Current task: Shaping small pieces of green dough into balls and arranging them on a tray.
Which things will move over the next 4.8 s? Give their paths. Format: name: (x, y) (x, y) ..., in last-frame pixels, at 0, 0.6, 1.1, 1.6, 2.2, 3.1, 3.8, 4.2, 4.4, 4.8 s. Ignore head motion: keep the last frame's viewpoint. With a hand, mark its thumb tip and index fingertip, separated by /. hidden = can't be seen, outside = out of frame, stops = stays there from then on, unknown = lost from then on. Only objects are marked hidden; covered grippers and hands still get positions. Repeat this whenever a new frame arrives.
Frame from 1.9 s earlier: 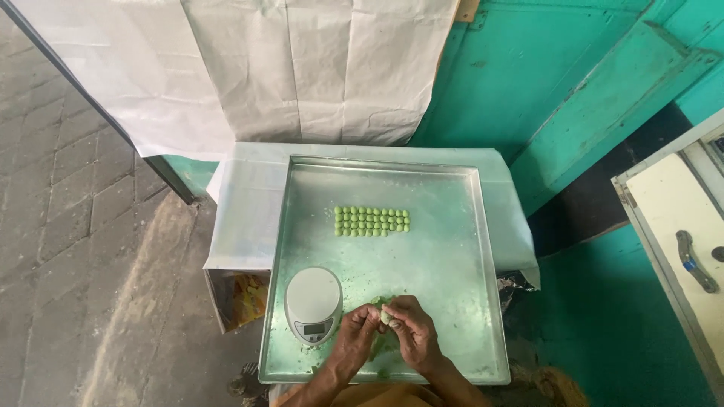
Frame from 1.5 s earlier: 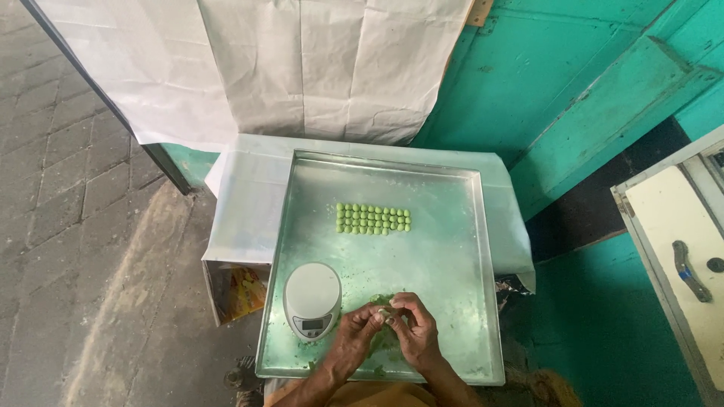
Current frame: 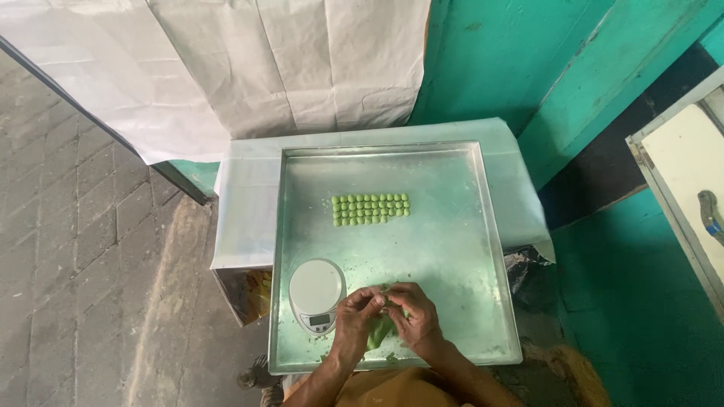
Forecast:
small green dough ball: (382, 300) (380, 299) (379, 317) (382, 303) (387, 302) (384, 299) (380, 302) (375, 299) (377, 300) (383, 298)
left hand: (384, 298)/(385, 292) (375, 300)/(380, 291) (374, 308)/(376, 320) (380, 308)/(382, 303) (387, 304)/(389, 301) (381, 300)/(386, 300) (374, 307)/(373, 311) (370, 303)/(376, 308) (368, 300)/(379, 310) (377, 301)/(386, 298)
right hand: (384, 306)/(383, 293) (387, 302)/(383, 292) (384, 320)/(383, 309) (389, 308)/(385, 301) (388, 307)/(383, 300) (389, 304)/(391, 294) (383, 299)/(383, 305) (379, 309)/(383, 298) (387, 301)/(381, 296) (387, 306)/(388, 292)

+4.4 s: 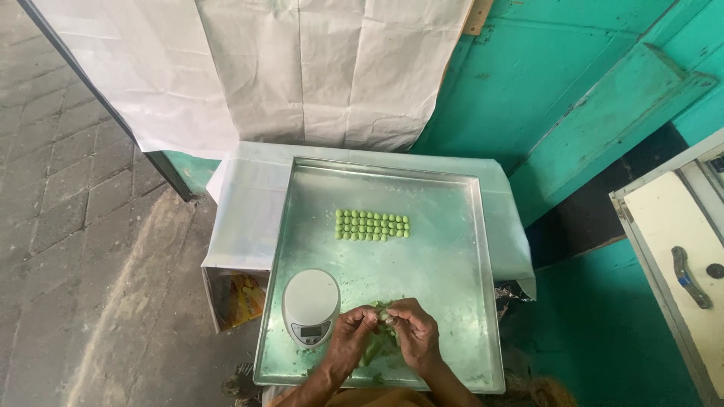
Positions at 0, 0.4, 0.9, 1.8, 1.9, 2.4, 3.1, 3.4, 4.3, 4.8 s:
small green dough ball: (385, 315) (389, 315) (396, 325) (387, 318) (382, 320) (385, 311) (376, 311) hidden hidden hidden
left hand: (377, 314)/(386, 325) (387, 316)/(394, 314) (393, 313)/(397, 336) (387, 318)/(392, 333) (382, 316)/(388, 333) (381, 315)/(385, 309) (373, 304)/(385, 314) (392, 315)/(399, 306) (351, 364)/(369, 282) (344, 323)/(372, 272)
right hand: (393, 318)/(387, 312) (389, 323)/(391, 309) (396, 331)/(396, 313) (390, 324)/(381, 310) (386, 326)/(376, 314) (395, 313)/(390, 307) (380, 316)/(380, 310) (413, 320)/(402, 288) (383, 340)/(400, 282) (379, 331)/(394, 284)

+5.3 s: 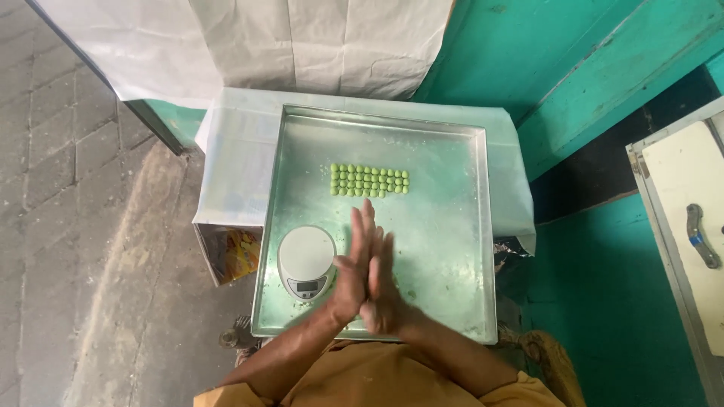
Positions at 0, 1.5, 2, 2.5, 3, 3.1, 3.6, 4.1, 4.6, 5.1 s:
left hand: (336, 264)/(355, 208) (329, 269)/(351, 214) (334, 258)/(357, 206) (355, 270)/(367, 218) (365, 270)/(373, 227) (351, 271)/(369, 224) (308, 266)/(337, 213) (308, 269)/(328, 212) (346, 273)/(351, 226) (299, 227)/(328, 202)
right hand: (390, 278)/(409, 236) (363, 266)/(380, 227) (360, 284)/(376, 225) (379, 283)/(399, 234) (384, 317)/(396, 264) (368, 278)/(396, 243) (348, 287)/(361, 234) (349, 272)/(361, 219) (335, 256)/(344, 221) (348, 264)/(333, 242)

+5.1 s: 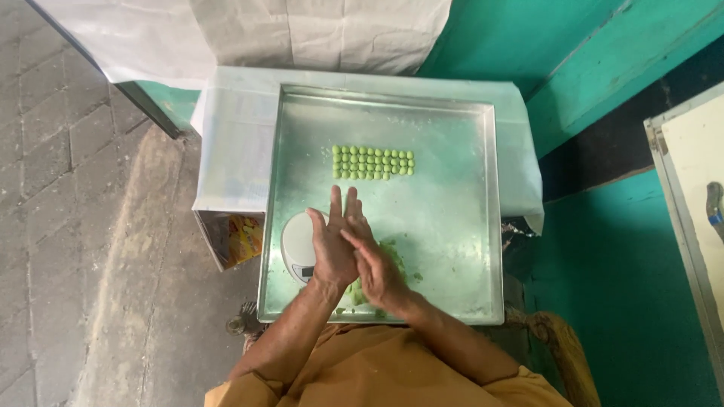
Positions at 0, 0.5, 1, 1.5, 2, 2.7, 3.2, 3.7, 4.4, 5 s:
small green dough ball: hidden (399, 205) (403, 181) (392, 170) stops
small green dough piece: hidden hidden hidden hidden hidden hidden hidden hidden (392, 246) (344, 237)
left hand: (303, 211)/(333, 185) (290, 221)/(319, 187) (272, 240)/(299, 204) (282, 239)/(303, 208) (321, 237)/(334, 217) (374, 263)/(377, 251) (375, 281)/(371, 260) (377, 276)/(366, 272) (377, 275)/(368, 265) (349, 240)/(351, 237)
right hand: (355, 249)/(339, 227) (393, 215)/(400, 196) (398, 187)/(404, 175) (390, 175)/(395, 171) (395, 173)/(398, 167) (396, 178)/(398, 175) (393, 247)/(386, 242) (371, 256)/(371, 244) (390, 246)/(389, 238) (392, 245)/(387, 241)

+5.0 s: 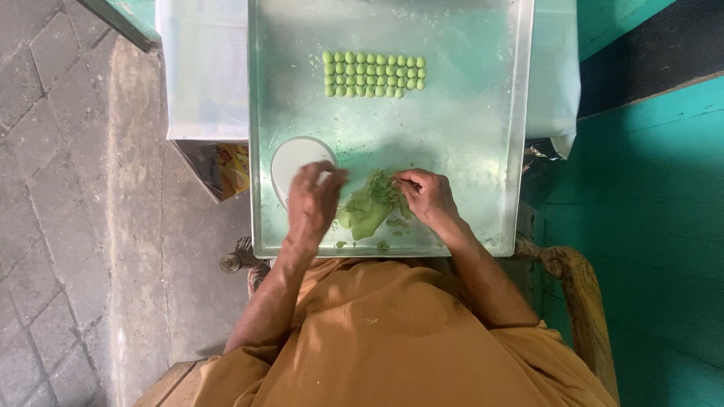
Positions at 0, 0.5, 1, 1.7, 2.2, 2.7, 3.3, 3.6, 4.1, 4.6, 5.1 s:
small green dough piece: (340, 174) (313, 169) (310, 168) (307, 170) (284, 161) (297, 161) (312, 160) (343, 177) (374, 196) (378, 211) (380, 215)
left hand: (347, 177)/(349, 174) (313, 166)/(311, 157) (362, 198)/(361, 183) (309, 170)/(308, 170) (284, 170)/(293, 164) (297, 167)/(296, 159) (311, 168)/(304, 155) (341, 176)/(344, 180) (377, 202)/(378, 189) (375, 205)/(374, 198) (378, 206)/(383, 207)
right hand: (397, 181)/(391, 177) (385, 189)/(387, 189) (398, 180)/(392, 176) (380, 190)/(375, 191) (395, 184)/(388, 184) (399, 183)/(392, 183) (406, 179)/(399, 178) (383, 193)/(381, 180) (377, 191)/(377, 189) (375, 215)/(370, 192) (380, 212)/(377, 193)

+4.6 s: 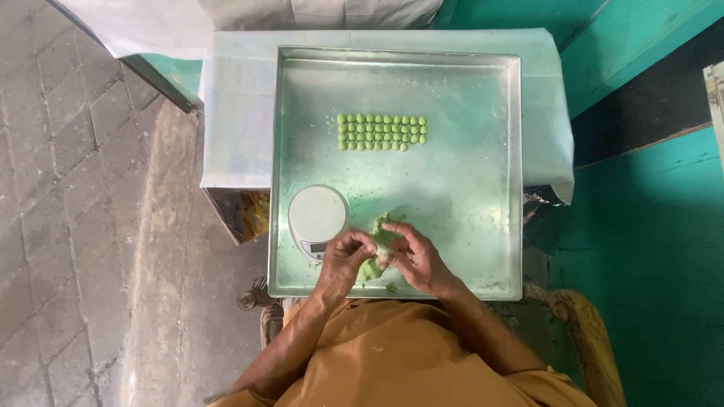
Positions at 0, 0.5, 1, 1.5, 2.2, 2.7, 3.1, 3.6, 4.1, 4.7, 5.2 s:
small green dough piece: (381, 250) (385, 254) (384, 246) (376, 245) (373, 256) (385, 250) (388, 249) (397, 252) (390, 243) (384, 252) (369, 260)
left hand: (379, 244)/(378, 238) (382, 246)/(387, 247) (377, 245)/(385, 238) (377, 254)/(385, 255) (370, 258)/(378, 256) (385, 262)/(389, 245) (385, 245)/(381, 252) (386, 240)/(387, 254) (387, 245)/(387, 244) (379, 254)/(391, 244) (365, 252)/(369, 250)
right hand: (379, 254)/(375, 233) (385, 252)/(382, 234) (392, 242)/(386, 238) (384, 240)/(381, 241) (378, 256)/(383, 256) (393, 242)/(396, 244) (390, 246)/(386, 248) (401, 244)/(406, 240) (399, 244)/(390, 239) (391, 241)/(384, 249) (374, 258)/(374, 261)

